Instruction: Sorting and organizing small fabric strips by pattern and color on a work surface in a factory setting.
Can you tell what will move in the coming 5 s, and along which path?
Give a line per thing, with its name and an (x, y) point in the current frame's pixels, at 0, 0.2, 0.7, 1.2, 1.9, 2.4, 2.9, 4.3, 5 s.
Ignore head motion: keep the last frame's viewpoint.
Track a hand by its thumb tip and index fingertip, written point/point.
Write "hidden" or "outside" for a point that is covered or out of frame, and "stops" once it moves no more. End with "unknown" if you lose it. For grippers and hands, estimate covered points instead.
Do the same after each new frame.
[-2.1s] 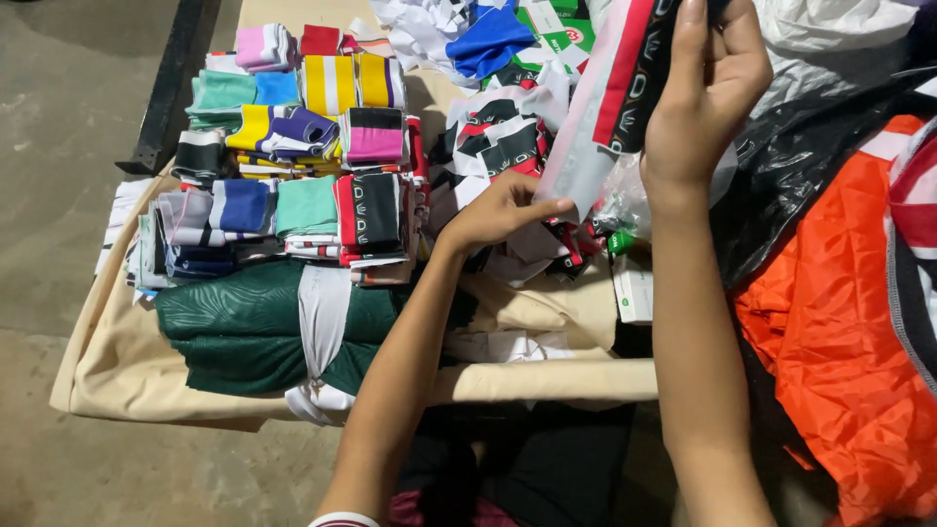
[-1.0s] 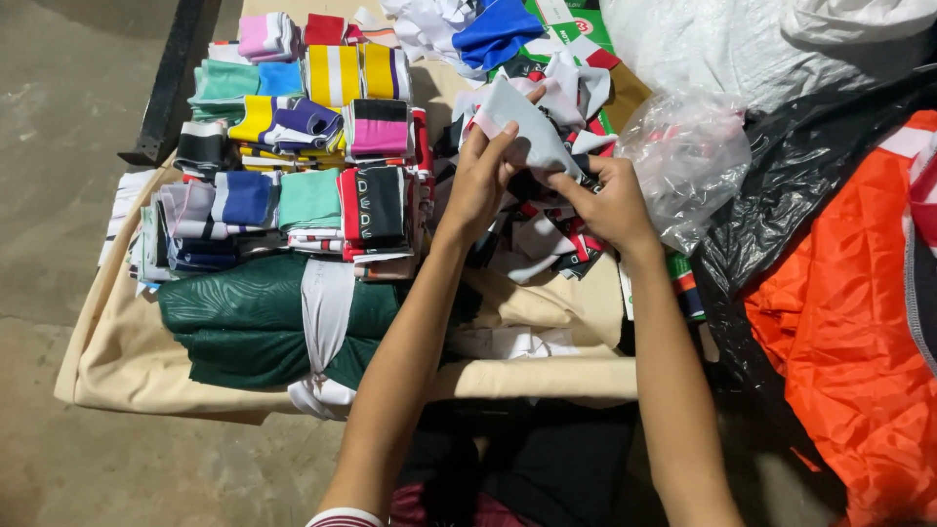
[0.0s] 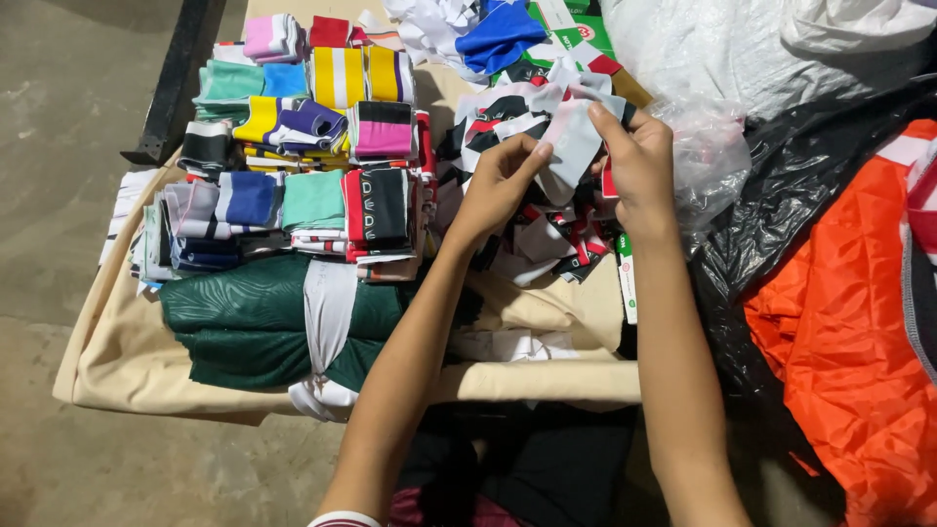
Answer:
black, red and white lettered fabric strips: (577, 139) (578, 142) (564, 160) (569, 133) (599, 106) (605, 79) (586, 96) (581, 102) (551, 160)
left hand: (555, 147)/(554, 163) (556, 160)/(556, 171) (560, 187)/(601, 182) (536, 139)/(584, 204) (569, 189)/(593, 236) (552, 153)/(519, 135) (534, 146)/(543, 157) (559, 170)/(561, 197) (513, 112)/(548, 122)
right hand: (590, 102)/(590, 119) (611, 93)/(604, 93) (594, 100)/(591, 129) (598, 63)/(583, 53) (640, 36)/(638, 40) (653, 11)/outside (611, 42)/(612, 80) (618, 41)/(610, 59) (560, 146)/(557, 143)

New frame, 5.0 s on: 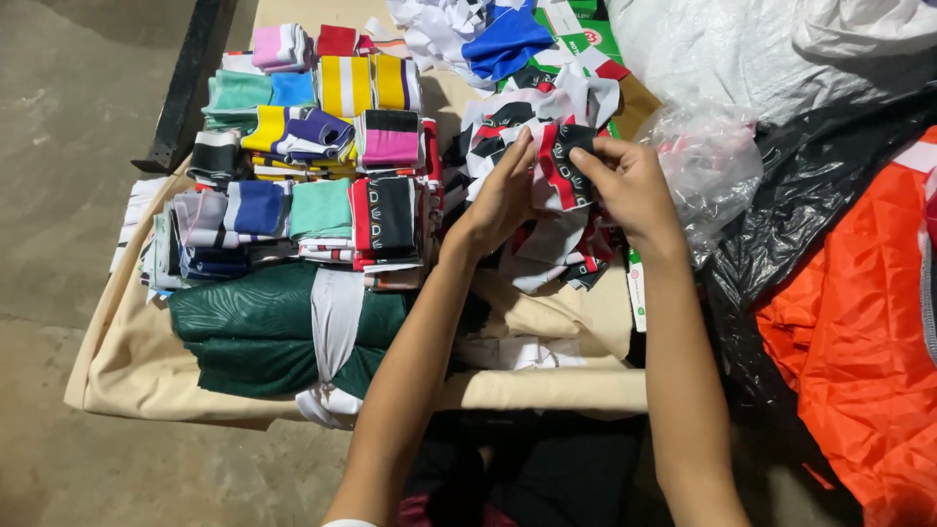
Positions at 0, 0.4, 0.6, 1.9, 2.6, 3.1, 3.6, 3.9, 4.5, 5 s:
black, red and white lettered fabric strips: (564, 167) (573, 171) (595, 151) (563, 163) (556, 185) (578, 177) (574, 182) (575, 182) (564, 178) (557, 179)
left hand: (528, 119)/(562, 129) (567, 165)/(571, 156) (587, 213)/(570, 237) (538, 127)/(561, 166) (552, 142)/(560, 151) (565, 160)/(564, 180) (545, 168)/(552, 191) (541, 162)/(544, 186) (540, 155)/(545, 181) (551, 180)/(555, 190)
right hand: (573, 152)/(570, 149) (591, 146)/(589, 143) (624, 97)/(616, 99) (574, 152)/(571, 138) (546, 209)/(560, 197) (589, 165)/(582, 179) (582, 178)/(586, 187) (572, 180)/(595, 176) (570, 184)/(586, 166) (548, 205)/(575, 166)

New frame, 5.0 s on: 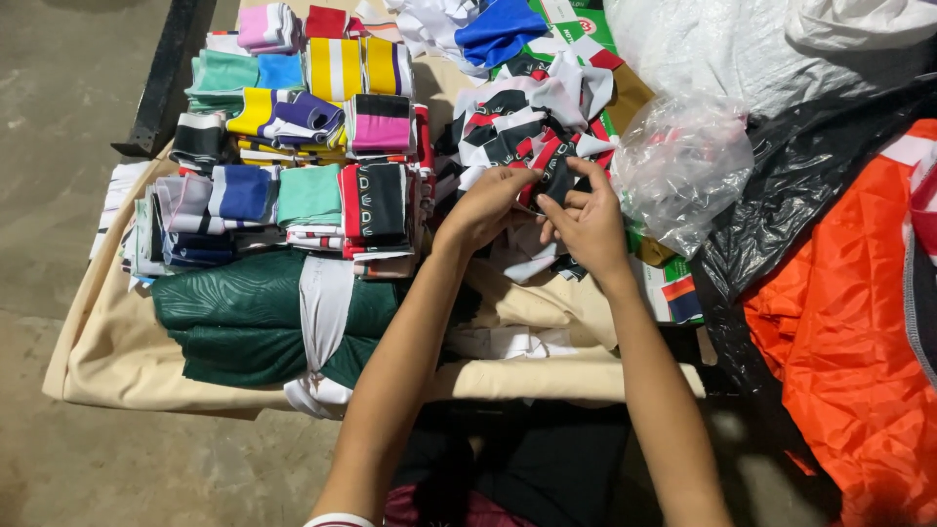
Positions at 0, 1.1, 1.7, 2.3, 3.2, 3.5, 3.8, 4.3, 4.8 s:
black, red and white lettered fabric strips: (549, 173) (549, 171) (546, 169) (549, 170) (547, 175) (561, 186) stops
left hand: (543, 174)/(546, 184) (538, 171)/(536, 158) (540, 174)/(538, 163) (547, 180)/(549, 167) (535, 150)/(529, 155) (582, 213)/(581, 164) (558, 158)/(560, 154) (562, 166)/(564, 153) (563, 169)/(566, 155)
right hand: (540, 200)/(567, 160) (544, 202)/(545, 188) (561, 196)/(553, 189) (555, 198)/(548, 198) (564, 192)/(557, 186) (583, 172)/(578, 176) (584, 170)/(582, 170) (593, 168)/(586, 166) (579, 172)/(577, 177)

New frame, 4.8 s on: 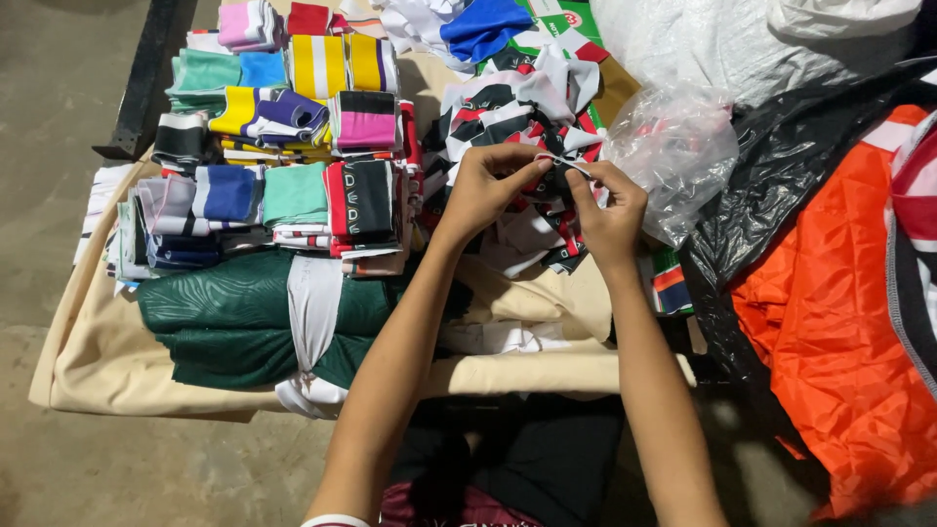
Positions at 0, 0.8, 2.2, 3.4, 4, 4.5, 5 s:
black, red and white lettered fabric strips: (553, 179) (535, 176) (546, 241) (500, 231) (502, 231) (527, 193) (511, 232)
left hand: (552, 165)/(554, 151) (504, 127)/(523, 165) (451, 118)/(482, 88) (429, 102)/(515, 99) (444, 109)/(527, 82) (518, 121)/(534, 131) (469, 117)/(493, 101)
right hand: (568, 168)/(566, 172) (522, 212)/(521, 205) (703, 279)/(687, 289) (489, 180)/(487, 172) (501, 175)/(504, 168) (568, 138)/(569, 131) (558, 360)/(558, 356)

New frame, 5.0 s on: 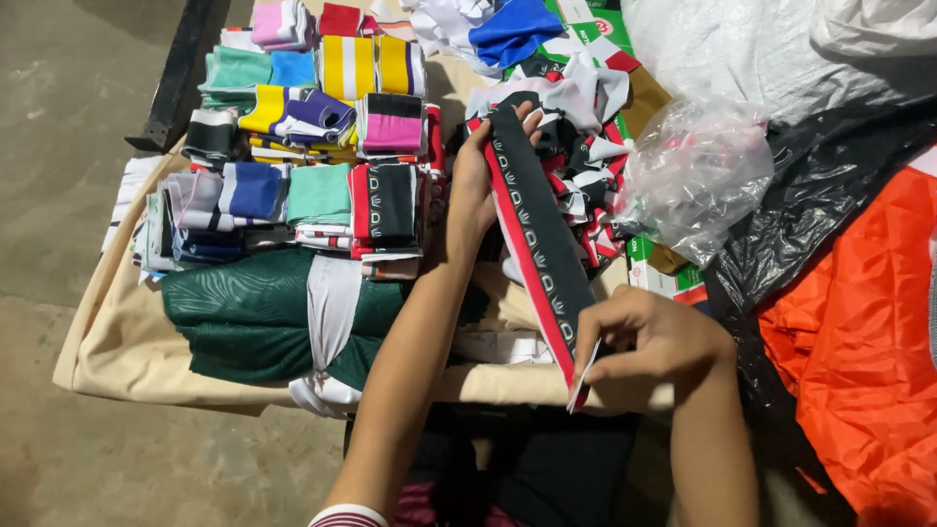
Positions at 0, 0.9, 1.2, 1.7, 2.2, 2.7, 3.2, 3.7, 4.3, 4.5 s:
black, red and white lettered fabric strips: (534, 242) (527, 235) (534, 210) (534, 207) (533, 200) (519, 176) (542, 194) (583, 182) (587, 194) (583, 190)
left hand: (495, 123)/(519, 107) (495, 111)/(521, 93) (513, 110)/(565, 95) (526, 117)/(577, 101) (523, 115)/(562, 93) (462, 104)/(494, 73) (515, 117)/(542, 92) (585, 180)/(604, 146) (604, 211)/(597, 137) (590, 184)/(582, 121)
right hand: (579, 377)/(579, 372) (600, 338)/(597, 331) (544, 156)/(546, 151) (546, 138)/(549, 132) (549, 157)/(569, 147) (540, 205)/(541, 198) (566, 190)/(576, 196) (576, 178)/(577, 169) (590, 170)/(578, 176) (573, 181)/(574, 179)

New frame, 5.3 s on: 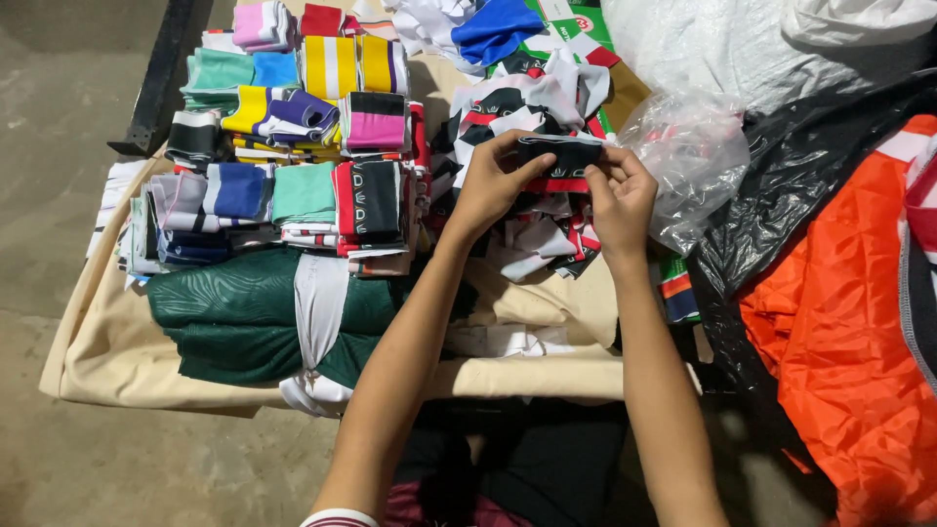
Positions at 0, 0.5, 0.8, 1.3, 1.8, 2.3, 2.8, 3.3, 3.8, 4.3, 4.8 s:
black, red and white lettered fabric strips: (559, 164) (554, 176) (554, 169) (411, 190) (383, 206) (375, 199) (372, 206) stops
black, red and white lettered fabric strip: (494, 126) (494, 126) (494, 126) (494, 126) (494, 126) (494, 126) (494, 126) (494, 126) (511, 133) (530, 135) (542, 143)
left hand: (556, 158)/(551, 139) (562, 180)/(532, 82) (562, 175)/(524, 76) (470, 105)/(506, 101) (477, 109)/(506, 109) (516, 124)/(530, 126) (521, 127)/(535, 129) (528, 128)/(536, 132) (535, 170)/(511, 128) (541, 148)/(534, 156) (553, 146)/(547, 142)
right hand: (589, 164)/(591, 148) (562, 163)/(565, 162) (560, 165)/(566, 155) (405, 162)/(402, 144) (362, 180)/(358, 161) (327, 219)/(328, 144) (312, 243)/(319, 167) (325, 232)/(329, 154) (535, 146)/(529, 113) (540, 189)/(551, 143) (561, 171)/(552, 162)

